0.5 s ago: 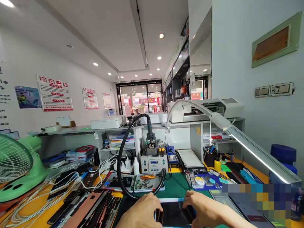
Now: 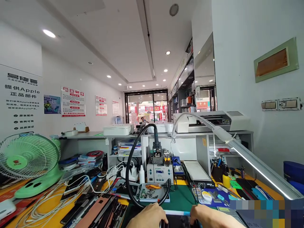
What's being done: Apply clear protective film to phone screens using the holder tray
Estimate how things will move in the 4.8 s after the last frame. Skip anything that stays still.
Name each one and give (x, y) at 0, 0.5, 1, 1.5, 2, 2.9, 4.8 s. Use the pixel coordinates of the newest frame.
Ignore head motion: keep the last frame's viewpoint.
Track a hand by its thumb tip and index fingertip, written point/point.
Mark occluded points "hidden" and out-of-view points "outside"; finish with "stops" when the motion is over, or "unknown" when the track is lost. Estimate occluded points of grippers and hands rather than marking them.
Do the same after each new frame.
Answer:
clear protective film: outside outside (181, 227) (182, 227) (183, 227) (189, 223) (186, 226)
left hand: outside outside/(169, 225) outside/(168, 226) outside/(170, 227) outside/(172, 225) outside outside
right hand: outside outside/(190, 225) outside/(188, 222) outside/(187, 213) outside/(190, 220) (191, 217)/(189, 217) (183, 213)/(186, 215)

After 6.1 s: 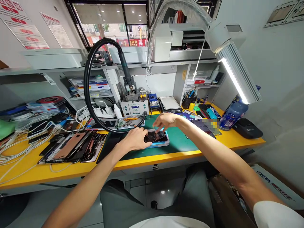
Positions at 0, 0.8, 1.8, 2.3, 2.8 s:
clear protective film: (156, 134) (156, 134) (157, 135) (149, 137) (154, 137)
left hand: (152, 142)/(146, 137) (152, 141)/(146, 138) (148, 135)/(146, 139) (138, 127)/(136, 134) (136, 137)/(135, 139)
right hand: (156, 127)/(154, 127) (155, 126)/(154, 126) (157, 113)/(155, 118) (154, 129)/(155, 136) (162, 126)/(156, 129)

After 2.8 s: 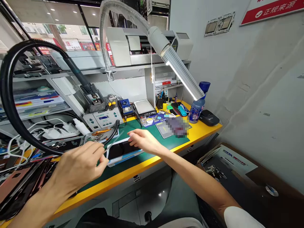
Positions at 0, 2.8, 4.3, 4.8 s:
left hand: (101, 156)/(100, 158) outside/(93, 227) (109, 160)/(109, 144) (109, 161)/(108, 146)
right hand: (130, 136)/(126, 139) (134, 150)/(133, 142) (134, 150)/(133, 145) (134, 150)/(132, 145)

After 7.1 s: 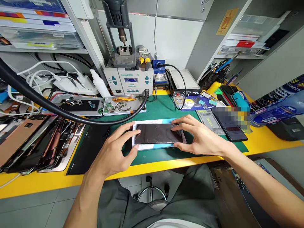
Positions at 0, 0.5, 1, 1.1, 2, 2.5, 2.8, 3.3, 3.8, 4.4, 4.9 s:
clear protective film: (159, 134) (159, 134) (160, 134) (160, 134) (164, 132) (162, 130) (164, 131) (149, 131) (146, 131) (153, 129) (153, 129)
left hand: (136, 147)/(141, 132) (138, 149)/(141, 133) (157, 155)/(150, 133) (159, 155)/(152, 134) (180, 157)/(169, 133) (175, 154)/(166, 131) (179, 156)/(168, 131) (188, 156)/(176, 132) (197, 158)/(182, 130) (175, 163)/(166, 141) (173, 163)/(165, 141)
right hand: (176, 145)/(171, 133) (177, 145)/(173, 133) (177, 144)/(172, 132) (177, 145)/(172, 132) (179, 143)/(173, 126) (177, 140)/(172, 122) (177, 141)/(171, 123) (179, 140)/(172, 122) (181, 138)/(178, 130) (177, 150)/(166, 132) (181, 133)/(169, 124)

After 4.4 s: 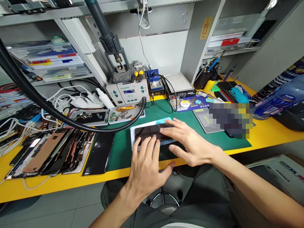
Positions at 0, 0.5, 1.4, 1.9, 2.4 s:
left hand: (171, 161)/(161, 141) (169, 161)/(160, 141) (170, 161)/(159, 141) (172, 158)/(160, 139) (166, 153)/(161, 138)
right hand: (170, 148)/(158, 133) (173, 132)/(163, 125) (160, 132)/(150, 130) (156, 133)/(149, 126) (216, 93)/(220, 94)

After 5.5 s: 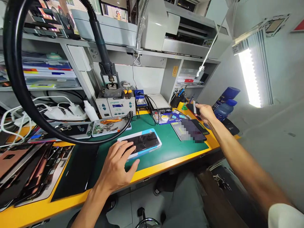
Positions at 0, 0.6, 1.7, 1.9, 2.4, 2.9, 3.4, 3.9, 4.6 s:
small dark squeegee card: (196, 108) (139, 139) (157, 137) (148, 143) (149, 141) (144, 140) (140, 141) (135, 143) (127, 142)
left hand: (135, 159)/(137, 148) (134, 160)/(137, 149) (149, 162)/(149, 149) (155, 161)/(152, 148) (154, 162)/(152, 148) (156, 163)/(152, 148) stops
right hand: (190, 106)/(193, 106) (142, 137)/(141, 128) (161, 136)/(156, 135) (157, 146)/(149, 145) (159, 144)/(150, 143) (154, 142)/(146, 143) (151, 143)/(143, 144) (145, 142)/(136, 144) (136, 138)/(127, 142)

